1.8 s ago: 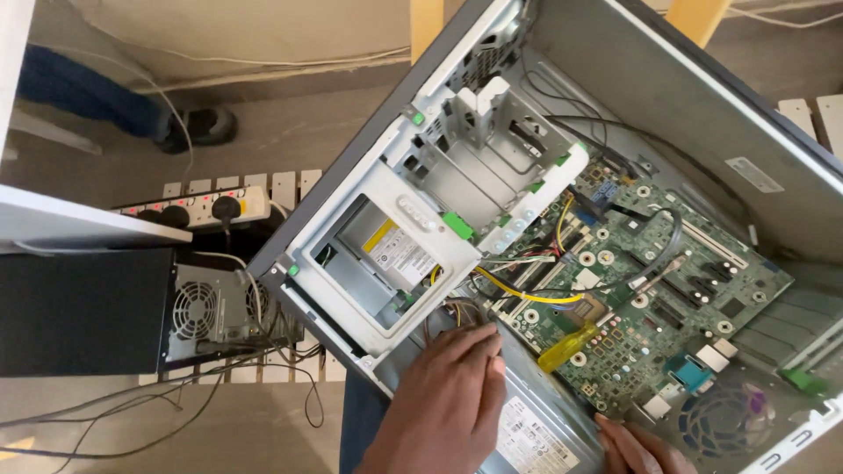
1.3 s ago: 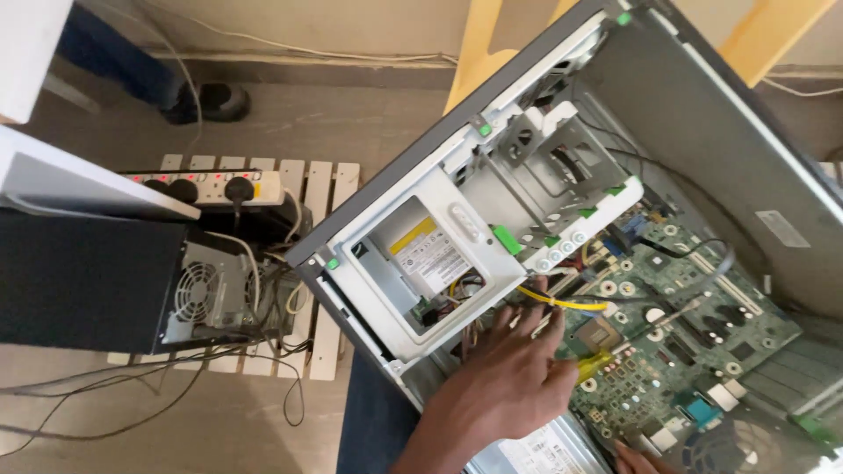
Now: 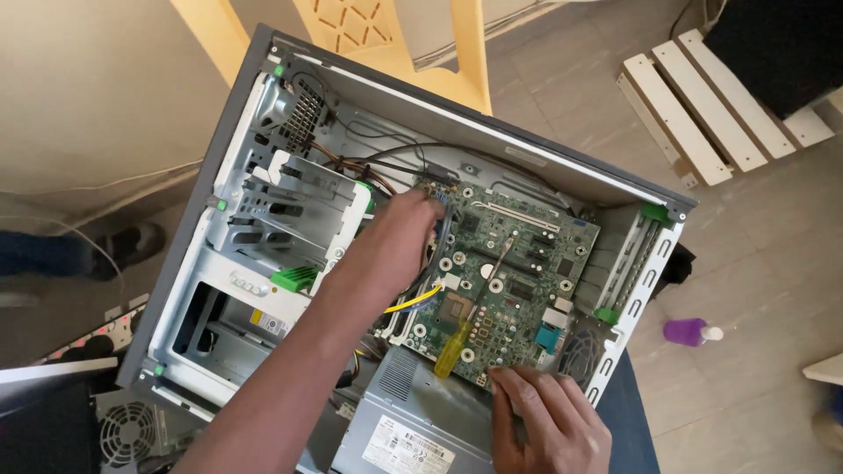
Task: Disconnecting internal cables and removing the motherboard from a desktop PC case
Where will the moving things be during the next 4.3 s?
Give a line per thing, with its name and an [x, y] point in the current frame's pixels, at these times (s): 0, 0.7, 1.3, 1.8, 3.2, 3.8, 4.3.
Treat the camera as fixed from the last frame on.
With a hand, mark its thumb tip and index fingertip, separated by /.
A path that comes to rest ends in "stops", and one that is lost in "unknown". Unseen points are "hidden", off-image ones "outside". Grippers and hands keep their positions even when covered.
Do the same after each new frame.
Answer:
thick black cable with black plug: [395, 166] [390, 171] [403, 165] [399, 175] [393, 175] [434, 157] [371, 100]
left hand: [428, 232]/[440, 224] [415, 228]/[433, 213] [415, 231]/[419, 209] [410, 241]/[418, 205] [442, 224]/[436, 219] [384, 160]/[416, 146] [352, 117]/[358, 115]
right hand: [488, 383]/[489, 372] [455, 289]/[460, 294] [438, 265]/[440, 267] [446, 257]/[442, 261] [446, 280]/[450, 279] [458, 285]/[448, 264] [451, 286]/[445, 283]

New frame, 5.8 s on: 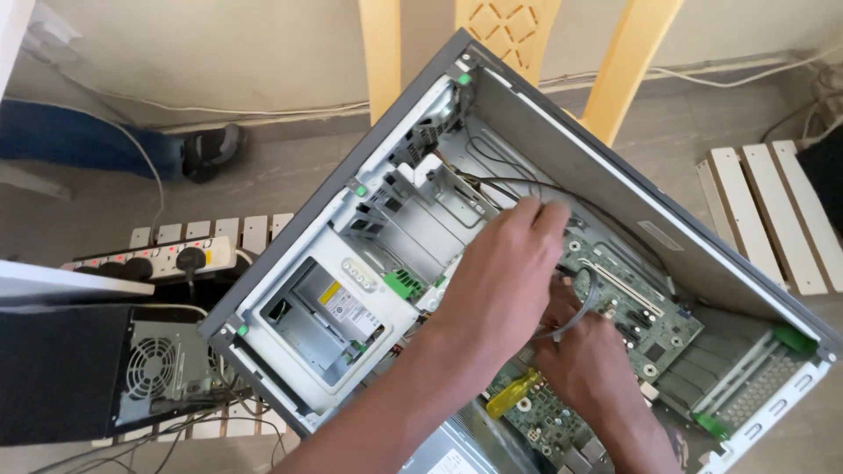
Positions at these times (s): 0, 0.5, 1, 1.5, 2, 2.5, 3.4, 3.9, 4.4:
grey SATA data cable: [590, 292] [578, 299] [542, 281] [554, 293] [547, 298] [552, 300] [539, 330] [463, 379] [615, 277]
thick black cable with black plug: [507, 194] [535, 221] stops
left hand: [534, 259]/[555, 240] [556, 299]/[567, 287] [544, 288]/[564, 277] [515, 305]/[559, 285] [562, 285]/[537, 276] [549, 264]/[541, 270] [557, 296]/[551, 280] [547, 299]/[539, 253] [584, 313]/[578, 284]
right hand: [548, 334]/[542, 302] [571, 351]/[573, 326] [568, 367]/[570, 333] [565, 362]/[568, 335] [557, 356]/[553, 352] [557, 333]/[561, 295] [540, 324]/[551, 286] [563, 317]/[558, 336] [562, 327]/[560, 287]

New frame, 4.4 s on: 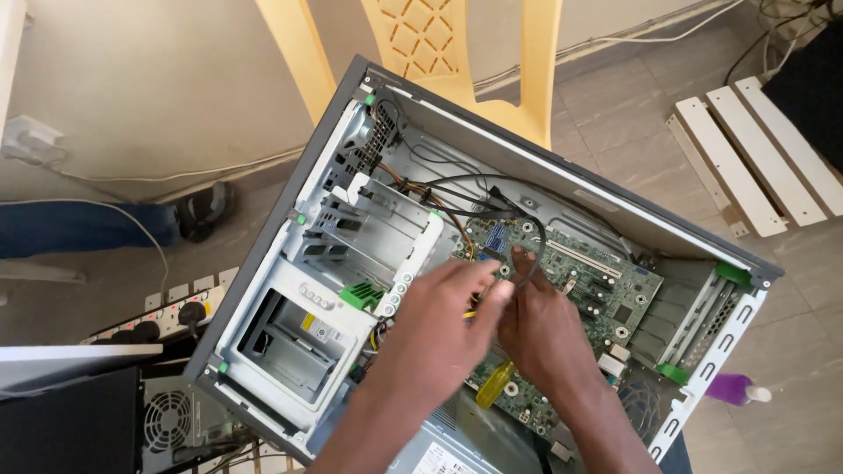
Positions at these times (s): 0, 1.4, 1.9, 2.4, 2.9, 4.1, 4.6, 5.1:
grey SATA data cable: [537, 250] [442, 268] hidden hidden hidden [433, 264] stops
black cable with yellow connector: [454, 194] [454, 194] [509, 204] [509, 209] [514, 215] [501, 205] [475, 204] [476, 211]
left hand: [504, 289]/[502, 264] [446, 207]/[438, 190] [507, 215]/[513, 218] [508, 215]/[518, 218] [514, 206]/[522, 216] [500, 212]/[509, 214] [504, 269]/[506, 204] [529, 279]/[509, 211]
right hand: [513, 307]/[506, 270] [506, 302]/[507, 317] [522, 299]/[515, 299] [530, 285]/[526, 265] [513, 289]/[518, 273] [536, 276]/[534, 265] [545, 238]/[541, 233] [539, 244]/[540, 243]

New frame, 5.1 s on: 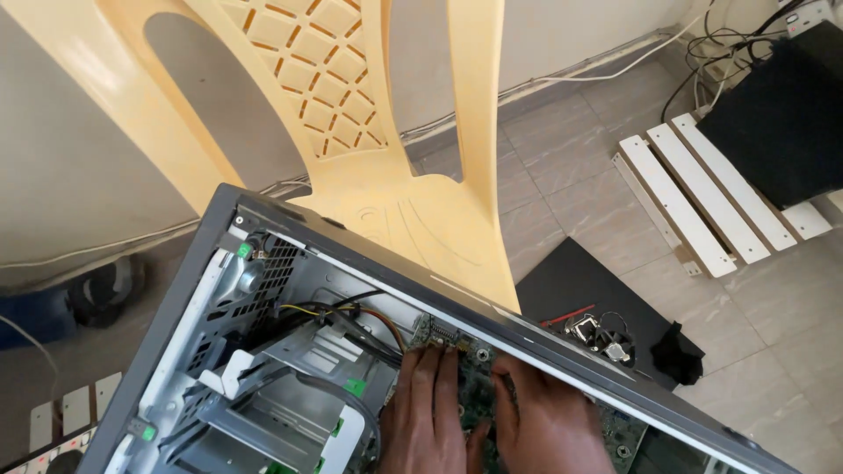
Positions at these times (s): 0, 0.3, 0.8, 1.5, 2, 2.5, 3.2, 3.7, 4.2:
black cable with yellow connector: [415, 342] [414, 340] [441, 334] [453, 326] [473, 355] [473, 346] [468, 339] [477, 346] [470, 343]
left hand: [488, 432]/[454, 348] [483, 423]/[454, 345] [457, 390]/[459, 355] [456, 350]/[462, 348] [490, 356]/[466, 376] [484, 353]/[469, 374] [491, 346]/[469, 358] [483, 354]/[464, 374] [471, 344]/[465, 359]
right hand: [497, 381]/[497, 375] [501, 380]/[497, 372] [506, 407]/[507, 408] [502, 465]/[503, 453] outside/[489, 450] [498, 454]/[485, 426] [516, 468]/[500, 446] outside/[494, 417] [528, 470]/[508, 434]

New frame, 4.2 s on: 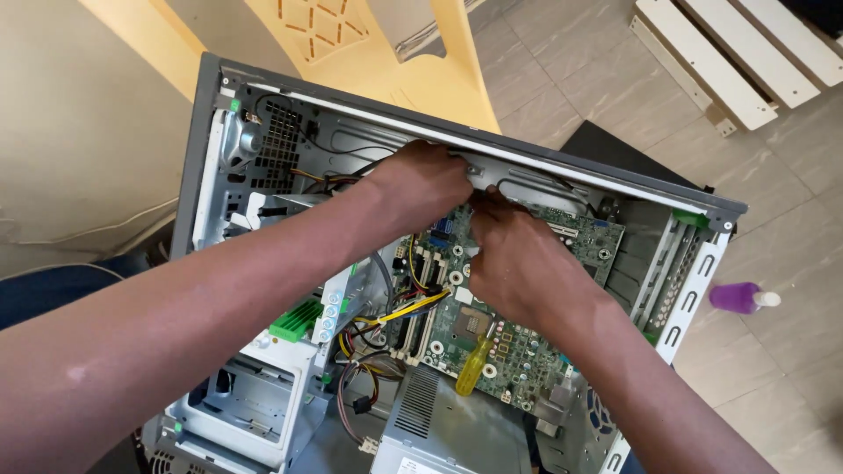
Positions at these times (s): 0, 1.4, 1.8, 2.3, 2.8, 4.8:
black cable with yellow connector: [448, 178] [470, 186] [462, 182] [401, 158] [376, 156] [335, 184]
left hand: [449, 178]/[445, 193] [471, 186]/[474, 200] [450, 191]/[459, 202] [413, 177]/[398, 181] [369, 157]/[356, 182] unknown
right hand: [497, 258]/[485, 242] [493, 265]/[489, 259] [493, 268]/[487, 261] [488, 260]/[487, 261] [489, 330]/[487, 317] [549, 427]/[560, 422]

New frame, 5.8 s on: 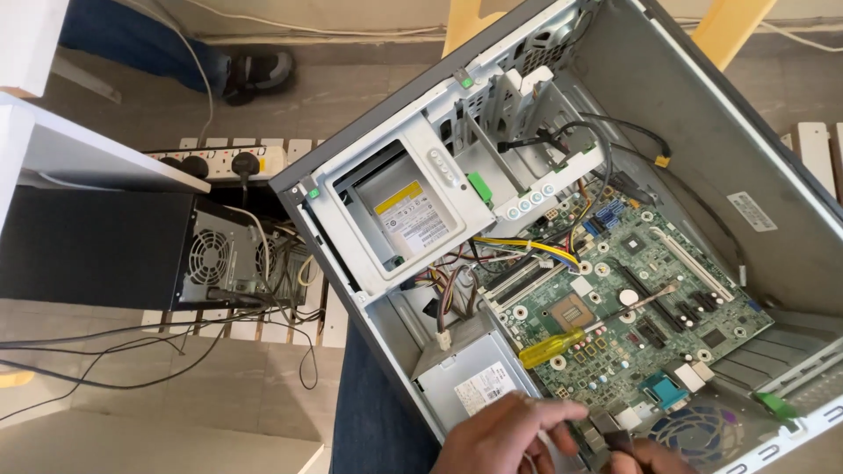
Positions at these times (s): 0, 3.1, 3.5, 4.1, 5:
left hand: [598, 469]/[594, 420] [554, 306]/[540, 264] [528, 311]/[532, 271] [629, 443]/[612, 391] [612, 425]/[577, 412]

